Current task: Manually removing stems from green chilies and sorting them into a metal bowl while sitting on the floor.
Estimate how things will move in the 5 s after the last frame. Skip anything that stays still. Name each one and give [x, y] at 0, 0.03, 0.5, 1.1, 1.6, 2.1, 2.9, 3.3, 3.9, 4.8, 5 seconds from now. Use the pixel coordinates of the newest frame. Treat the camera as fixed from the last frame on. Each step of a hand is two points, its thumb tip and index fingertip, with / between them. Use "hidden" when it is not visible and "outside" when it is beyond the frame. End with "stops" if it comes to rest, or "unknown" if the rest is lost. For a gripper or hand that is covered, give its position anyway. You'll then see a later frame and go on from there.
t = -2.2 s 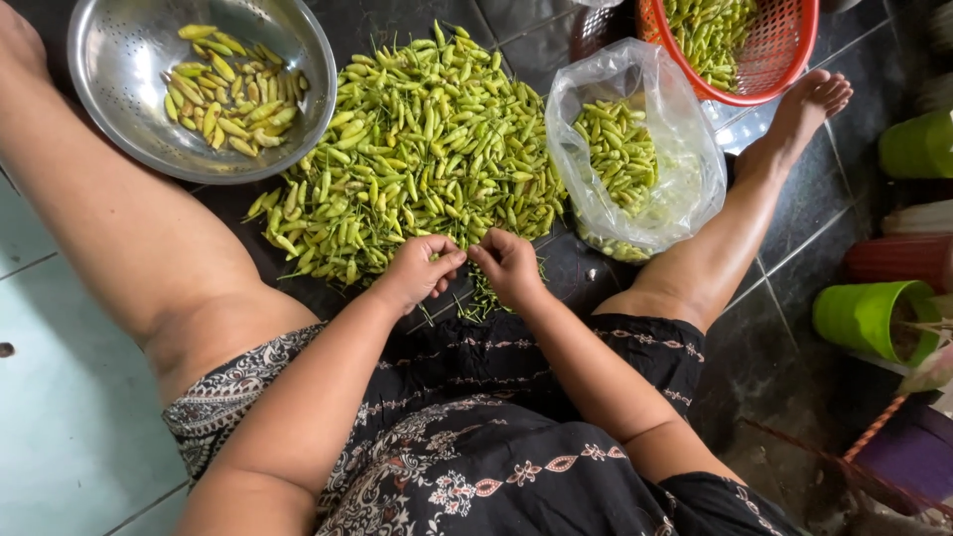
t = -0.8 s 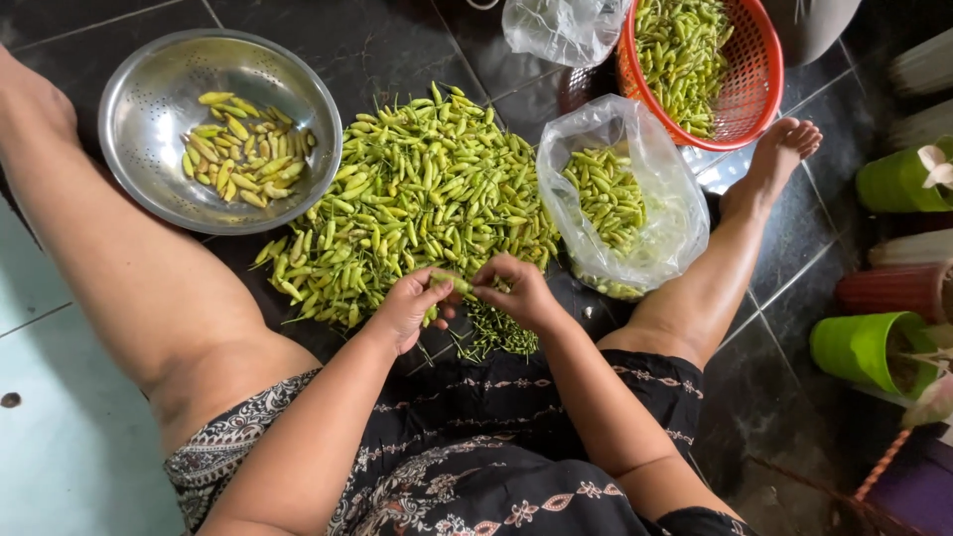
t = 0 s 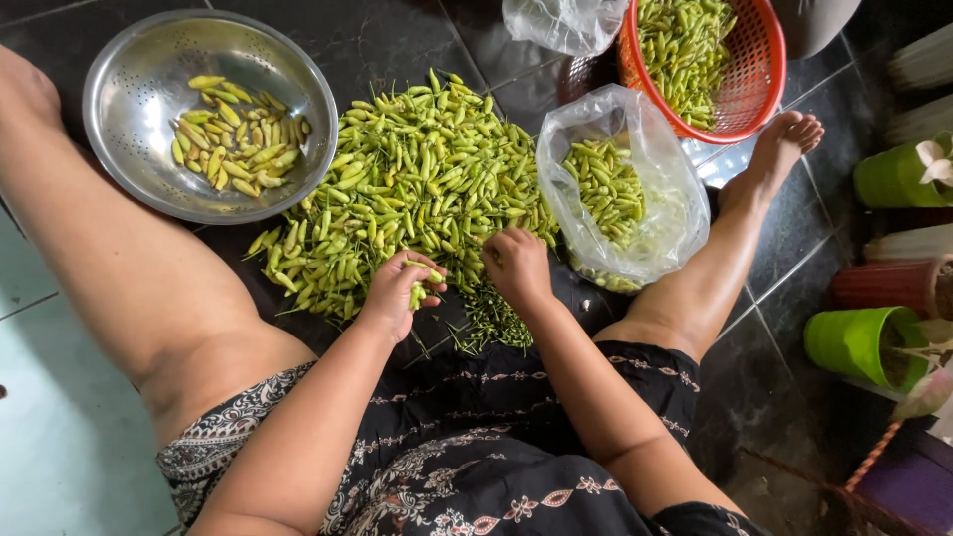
handful of green chilies: [421, 286] [421, 287] [430, 295] [434, 303] [436, 311] [430, 299] [439, 305] [436, 302] [423, 294] [427, 300] [428, 303]
left hand: [429, 267]/[429, 265] [428, 268]/[430, 265] [448, 277]/[445, 272] [459, 298]/[451, 294] [459, 298]/[452, 298] [450, 285]/[451, 279] [463, 290]/[458, 288] [458, 288]/[451, 285] [440, 272]/[439, 269] [448, 272]/[449, 267] [454, 279]/[451, 276]
right hand: [484, 251]/[489, 251] [480, 247]/[485, 246] [490, 249]/[492, 250] [457, 292]/[462, 291] [480, 276]/[485, 282] [490, 233]/[499, 229] [479, 297]/[488, 301] [474, 294]/[485, 299] [477, 251]/[486, 252] [473, 245]/[479, 250] [462, 267]/[465, 269]

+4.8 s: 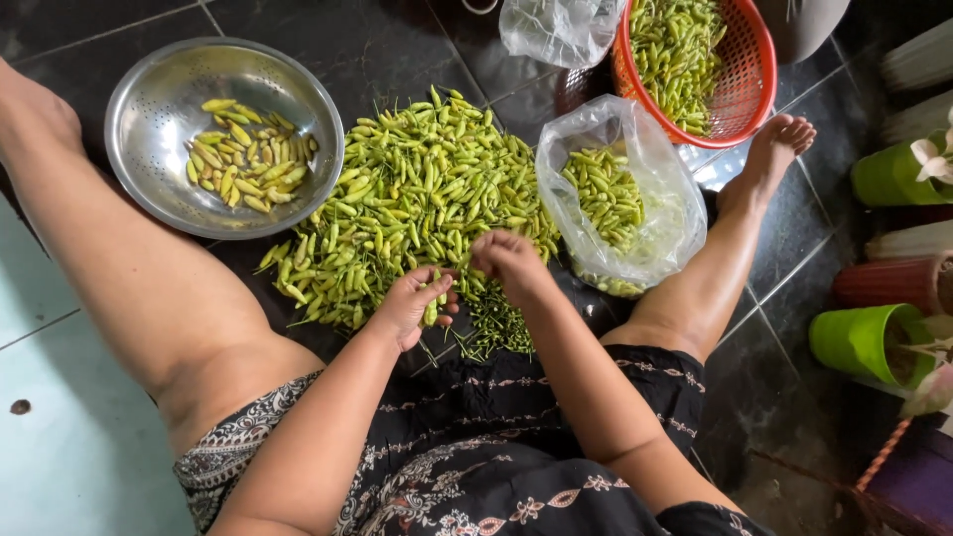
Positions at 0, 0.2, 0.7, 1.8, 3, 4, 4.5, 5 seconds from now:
handful of green chilies: [432, 305] [434, 308] [434, 312] [430, 307] [427, 299] [459, 261] hidden hidden
left hand: [453, 277]/[454, 272] [458, 284]/[455, 282] [463, 294]/[455, 296] [449, 284]/[453, 282] [440, 268]/[438, 266] [422, 213]/[466, 231] [534, 239]/[541, 194] outside
right hand: [476, 250]/[482, 255] [466, 272]/[469, 274] [485, 273]/[495, 276] [489, 237]/[497, 228] [468, 258]/[472, 253] [512, 350]/[512, 342] [534, 346]/[533, 336] outside

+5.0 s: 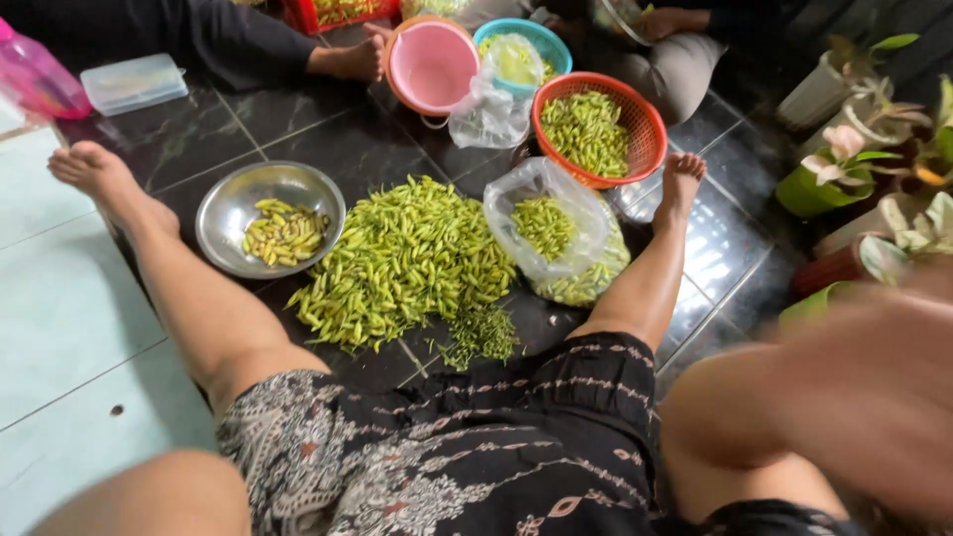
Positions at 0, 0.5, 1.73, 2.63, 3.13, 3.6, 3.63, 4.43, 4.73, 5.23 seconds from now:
left hand: [64, 153]/[40, 155] [83, 141]/[61, 147] [113, 133]/[100, 133] [194, 180]/[166, 150] [325, 272]/[332, 269] [364, 276]/[372, 277] [373, 279]/[379, 278] [430, 328]/[428, 334] [431, 333]/[428, 339] [424, 326]/[429, 334]
right hand: [764, 258]/[812, 226] [692, 167]/[692, 172] [713, 148]/[714, 155] [562, 222]/[557, 185] [378, 257]/[373, 257] [406, 269]/[406, 265] [408, 274]/[410, 270] [431, 322]/[434, 321] [431, 322]/[436, 327] [458, 317]/[462, 321]

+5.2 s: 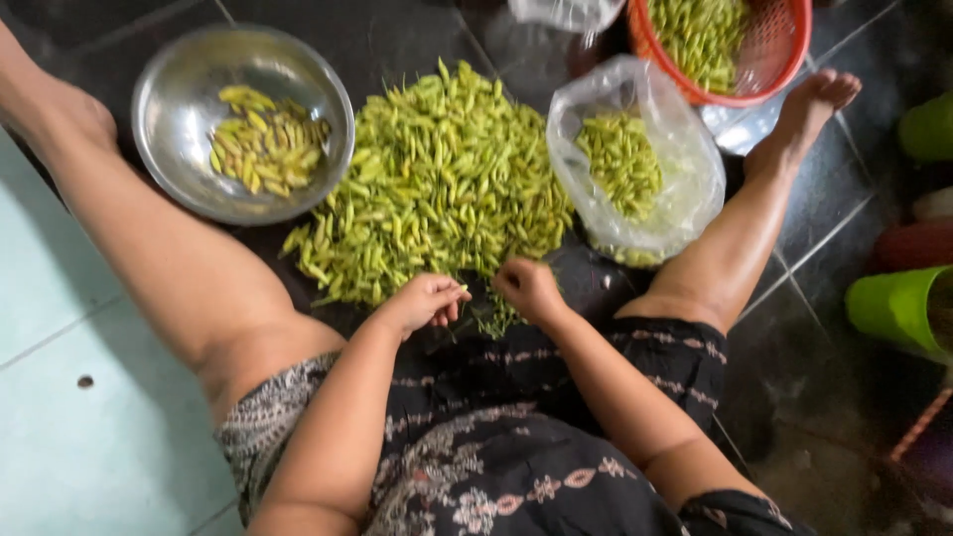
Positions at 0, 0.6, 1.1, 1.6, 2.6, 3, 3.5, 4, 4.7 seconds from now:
handful of green chilies: [460, 290] [383, 249] [443, 276] [446, 278] [436, 260] [441, 262] [446, 270] [448, 262] [426, 242]
left hand: [457, 287]/[463, 294] [384, 226]/[391, 226] [457, 280]/[454, 284] [458, 284]/[455, 291] [448, 258]/[445, 265] [456, 259]/[453, 261] [463, 273]/[459, 274] [453, 263]/[452, 264] [434, 237]/[435, 237]
right hand: [498, 277]/[503, 283] [420, 230]/[431, 235] [468, 281]/[472, 280] [469, 279]/[474, 283] [450, 209]/[453, 207] [460, 246]/[464, 246] [459, 258]/[463, 260] [497, 274]/[501, 272] [444, 245]/[446, 249]

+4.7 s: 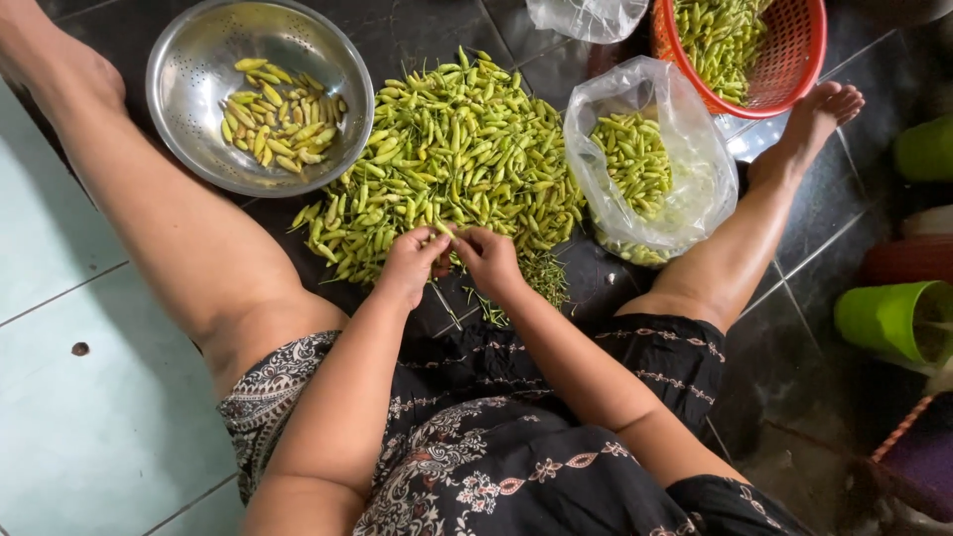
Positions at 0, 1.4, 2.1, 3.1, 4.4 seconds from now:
handful of green chilies: [438, 238] [450, 265] [453, 261] [435, 269] [441, 256]
left hand: [447, 234]/[447, 233] [468, 276]/[460, 270] [466, 270]/[461, 265] [451, 240]/[450, 246] [466, 248]/[462, 252]
right hand: [456, 242]/[457, 247] [470, 267]/[474, 269] [505, 261]/[512, 264] [473, 221]/[486, 219] [489, 246]/[494, 254]

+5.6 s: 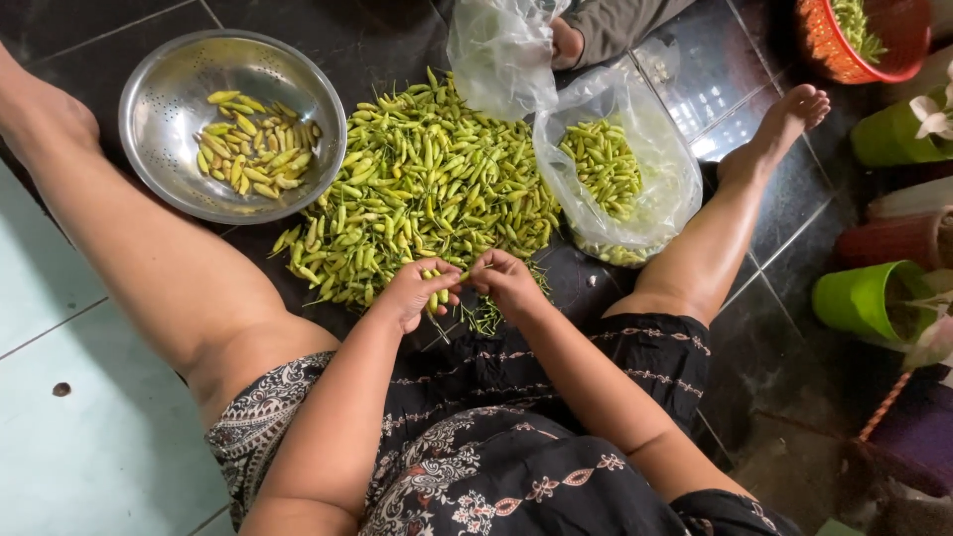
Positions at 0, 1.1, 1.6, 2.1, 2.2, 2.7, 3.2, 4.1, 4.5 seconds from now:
left hand: [458, 278]/[455, 271] [437, 264]/[440, 265] [458, 291]/[453, 287] [452, 276]/[450, 275] [455, 287]/[451, 279] [460, 289]/[456, 285] [434, 277]/[438, 269] [464, 280]/[459, 280] [469, 287]/[461, 288]
right hand: [470, 271]/[473, 268] [480, 276]/[483, 273] [469, 289]/[468, 287] [468, 288]/[468, 286] [468, 286]/[468, 285] [480, 283]/[485, 291] [473, 279]/[481, 277] [461, 276]/[463, 266] [463, 274]/[469, 279]

